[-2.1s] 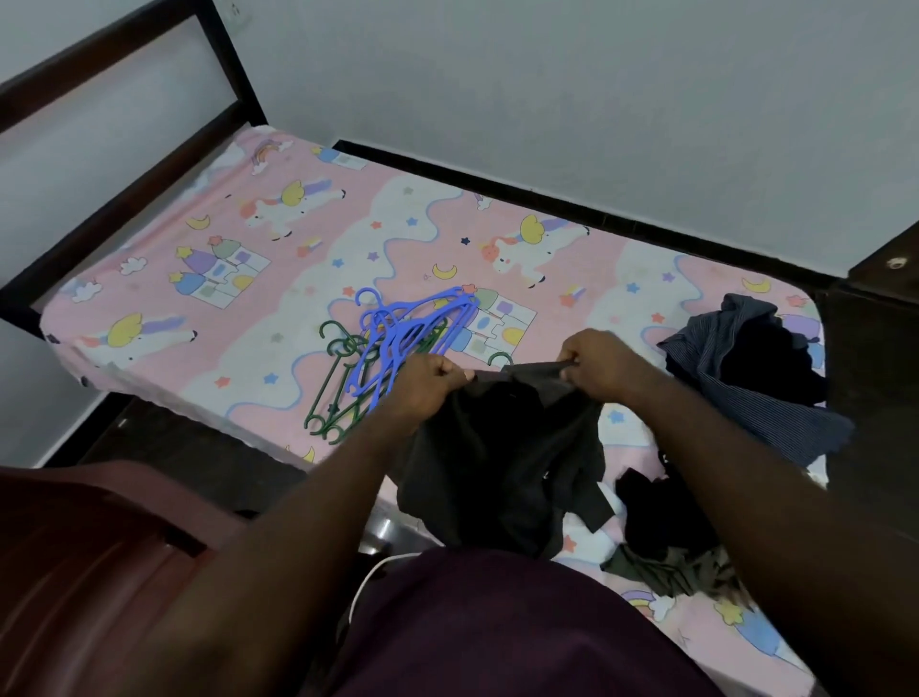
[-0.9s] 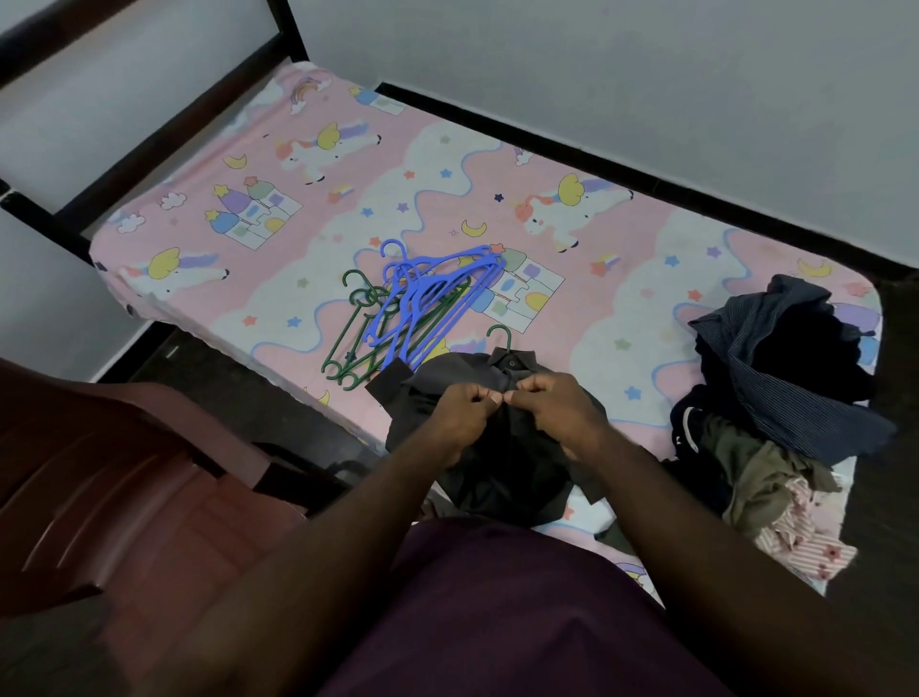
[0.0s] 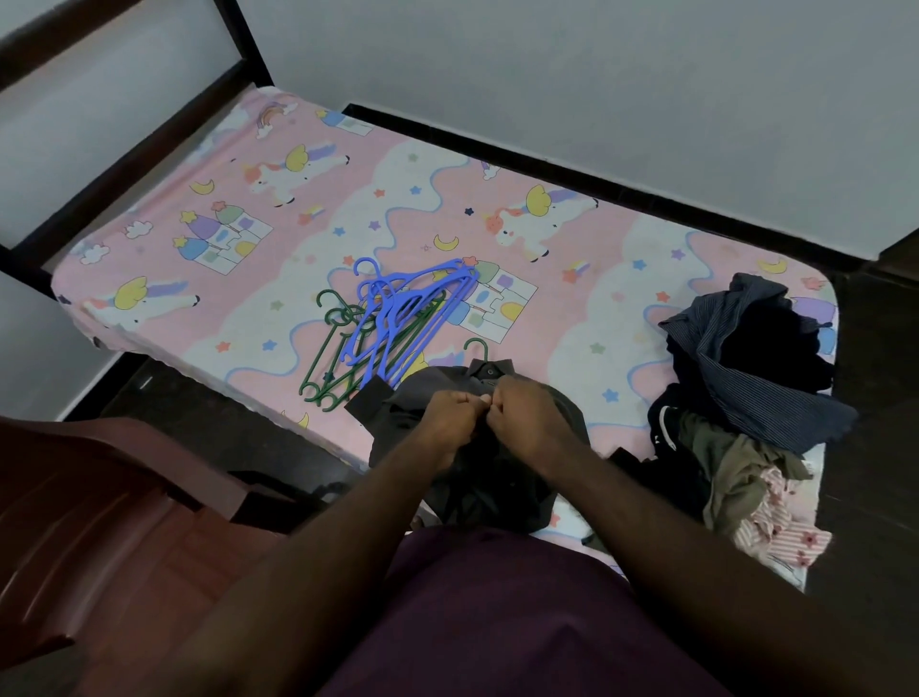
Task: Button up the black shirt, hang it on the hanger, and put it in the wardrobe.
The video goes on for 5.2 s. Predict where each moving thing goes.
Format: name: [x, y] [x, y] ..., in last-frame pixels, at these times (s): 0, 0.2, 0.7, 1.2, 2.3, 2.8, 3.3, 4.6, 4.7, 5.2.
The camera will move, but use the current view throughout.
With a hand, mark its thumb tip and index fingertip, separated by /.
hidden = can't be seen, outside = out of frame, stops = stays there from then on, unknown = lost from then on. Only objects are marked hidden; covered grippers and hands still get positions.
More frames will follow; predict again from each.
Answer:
black button-up shirt: [481, 443] [484, 441] [478, 438] [485, 441] [484, 446] [485, 451] [483, 455] [501, 454] [498, 454] [491, 450]
left hand: [490, 397]/[495, 418] [486, 393]/[497, 411] [475, 365]/[479, 374] [441, 379]/[441, 385] [489, 420]/[487, 423] [484, 405]/[494, 414] [489, 421]/[482, 451] [463, 408]/[467, 416] [456, 396]/[457, 409] [469, 394]/[483, 379]
right hand: [494, 398]/[500, 404] [499, 393]/[498, 409] [497, 385]/[497, 392] [536, 408]/[546, 404] [498, 415]/[495, 414] [495, 405]/[489, 413] [500, 424]/[506, 439] [539, 391]/[549, 395] [552, 387]/[571, 391] [508, 371]/[509, 395]

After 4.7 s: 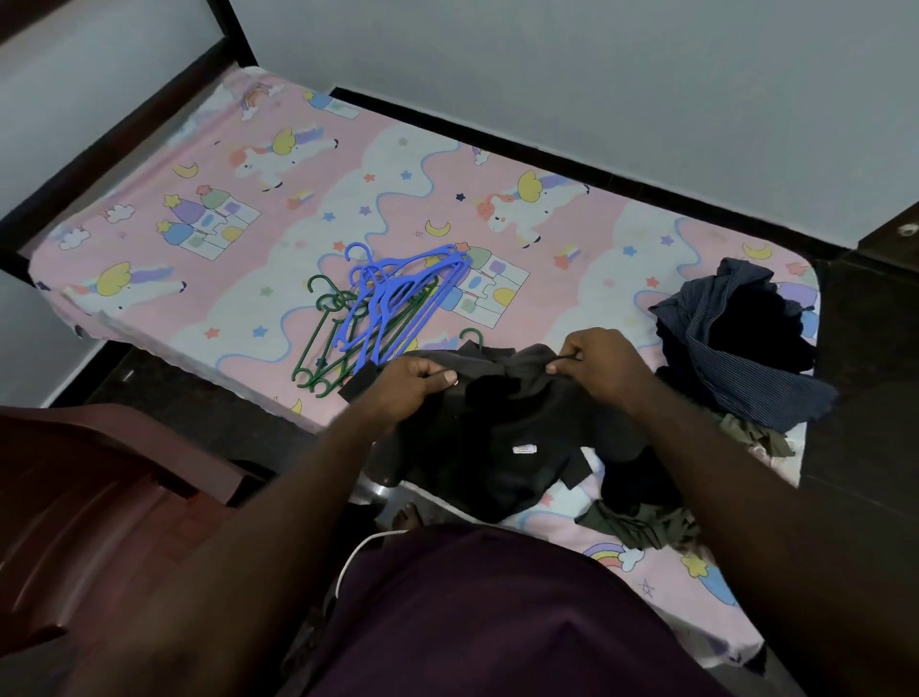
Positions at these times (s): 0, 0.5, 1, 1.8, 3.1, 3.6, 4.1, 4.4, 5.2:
black button-up shirt: [495, 431] [489, 427] [491, 428] [489, 429] [489, 422] [503, 418] [527, 421] [527, 420] [528, 481]
left hand: [454, 375]/[455, 388] [467, 373]/[481, 358] [490, 362]/[492, 357] [491, 378]/[495, 381] [463, 351]/[469, 336] [498, 368]/[478, 365] [524, 370]/[501, 367] [479, 374]/[481, 371] [471, 455]/[472, 456]
right hand: [548, 366]/[566, 369] [506, 348]/[507, 372] [501, 361]/[497, 372] [506, 382]/[508, 391] [523, 357]/[519, 369] [501, 332]/[502, 342] [526, 328]/[522, 345] [562, 333]/[568, 354] [545, 496]/[565, 509]

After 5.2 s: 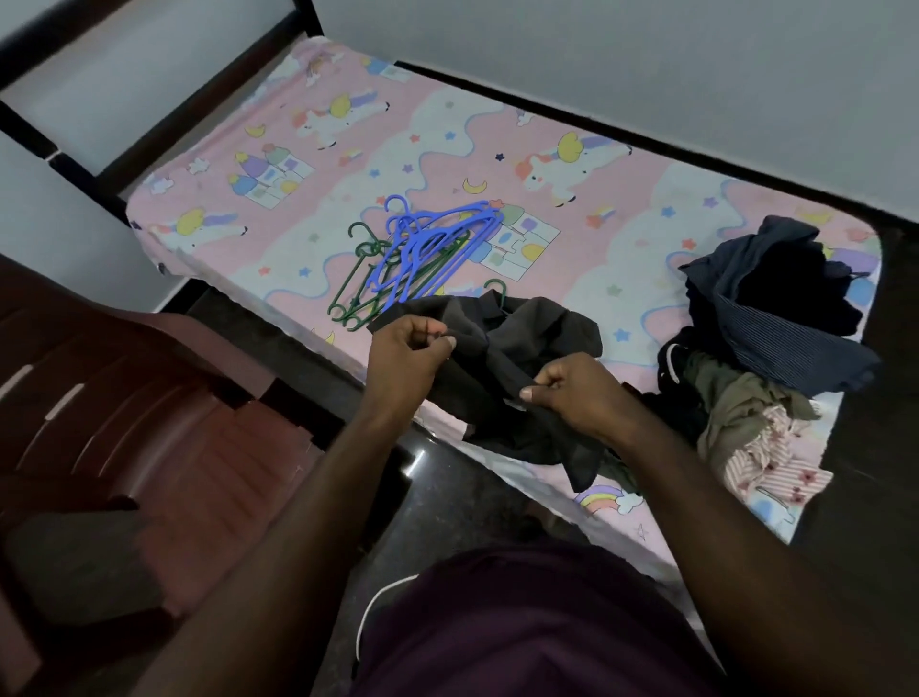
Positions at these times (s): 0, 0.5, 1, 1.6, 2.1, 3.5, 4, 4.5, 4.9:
black button-up shirt: [503, 371] [466, 431] [459, 441] [448, 432] [449, 427] [439, 413] [455, 379] [479, 326] [475, 343]
green plastic hanger: [501, 290] [501, 290] [501, 290] [501, 290] [501, 290] [501, 290] [501, 290] [501, 290] [504, 310]
left hand: [451, 339]/[449, 336] [471, 494]/[467, 486] [455, 479]/[461, 474] [450, 485]/[455, 483] [454, 475]/[462, 483] [450, 455]/[454, 444] [414, 386]/[420, 379] [460, 333]/[459, 329] [450, 344]/[449, 345]
right hand: [522, 394]/[538, 404] [463, 486]/[483, 505] [462, 485]/[471, 507] [468, 494]/[458, 503] [458, 493]/[462, 505] [450, 444]/[445, 453] [468, 380]/[464, 382] [508, 315]/[510, 323] [512, 322]/[518, 316]

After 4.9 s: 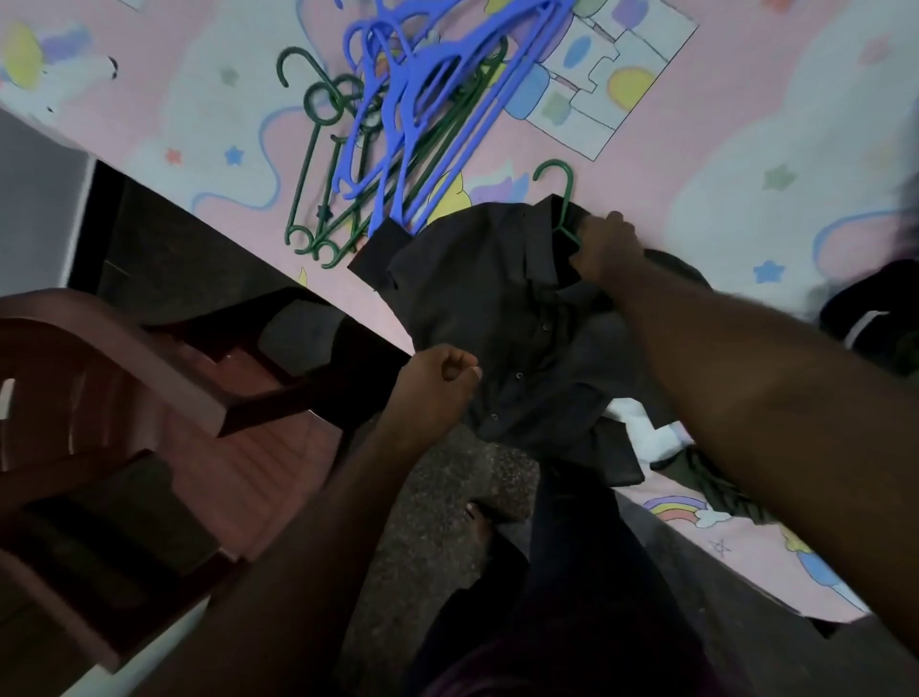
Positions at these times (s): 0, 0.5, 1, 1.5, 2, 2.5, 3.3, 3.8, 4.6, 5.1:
black button-up shirt: [517, 333] [515, 412] hidden hidden hidden hidden hidden hidden hidden hidden
green plastic hanger: [564, 216] [536, 226] hidden hidden hidden hidden hidden hidden hidden hidden
left hand: [475, 367]/[474, 368] [444, 408]/[448, 405] unknown
right hand: [579, 255]/[589, 235] [572, 274]/[568, 259] unknown

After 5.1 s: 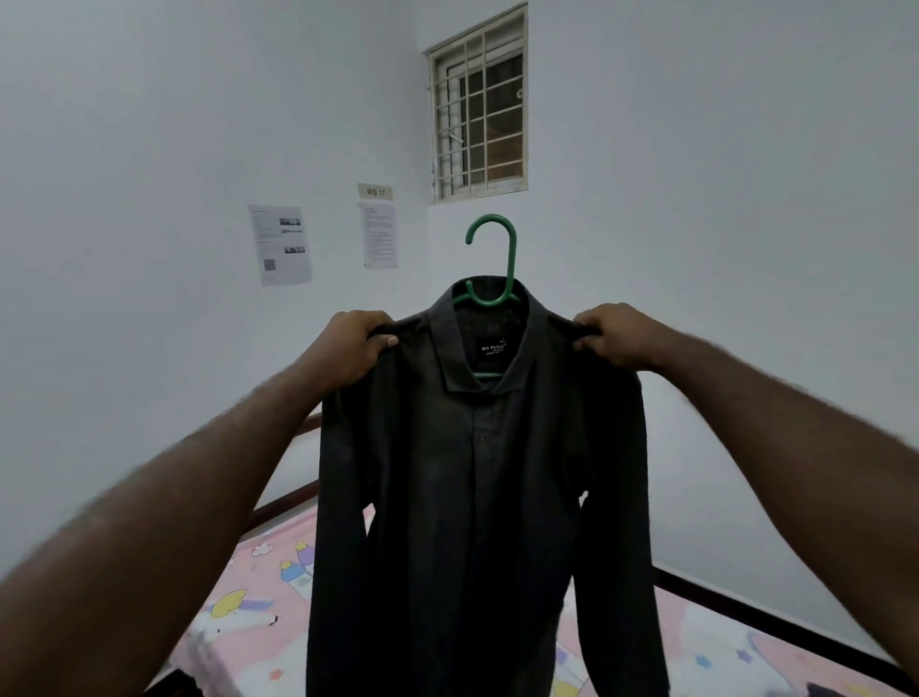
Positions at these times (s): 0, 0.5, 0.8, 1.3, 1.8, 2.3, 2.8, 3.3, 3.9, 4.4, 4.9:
black button-up shirt: [481, 496] [513, 571] outside [526, 684] outside outside outside hidden hidden hidden hidden
green plastic hanger: [503, 286] [524, 419] outside [541, 547] outside [571, 632] [467, 470] outside hidden hidden hidden
left hand: [389, 336]/[391, 335] [392, 463]/[398, 455] outside [413, 582]/[426, 573] outside outside [284, 613]/[294, 603] unknown
right hand: [580, 348]/[573, 349] [608, 467]/[612, 465] outside [621, 603]/[604, 594] outside [658, 687]/[657, 686] [591, 530]/[617, 538] outside unknown

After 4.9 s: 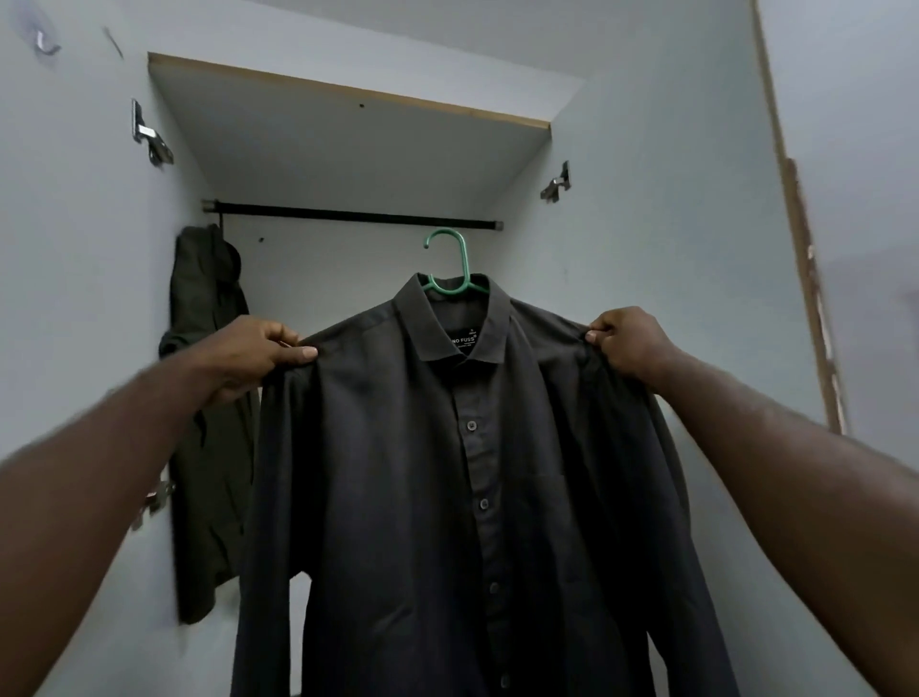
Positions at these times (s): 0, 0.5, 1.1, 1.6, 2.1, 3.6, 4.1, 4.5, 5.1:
black button-up shirt: [474, 510] [431, 419] [411, 380] [329, 359] [277, 347] [212, 326] [212, 328] [204, 331] [227, 339]
green plastic hanger: [461, 279] [425, 254] [416, 267] [354, 274] [312, 270] [261, 242] [260, 243] [252, 244] [262, 249]
left hand: [316, 356]/[310, 360] [315, 301]/[311, 299] [335, 297]/[334, 291] [273, 287]/[267, 263] [248, 261]/[244, 246] [220, 232]/[207, 222] [209, 220]/[203, 222] [193, 220]/[187, 219] [206, 257]/[201, 258]
right hand: [590, 334]/[589, 340] [519, 294]/[521, 294] [473, 311]/[466, 304] [377, 323]/[385, 315] [339, 318]/[341, 311] [266, 298]/[267, 292] [262, 304]/[263, 296] [260, 305]/[258, 298] [242, 259]/[239, 258]

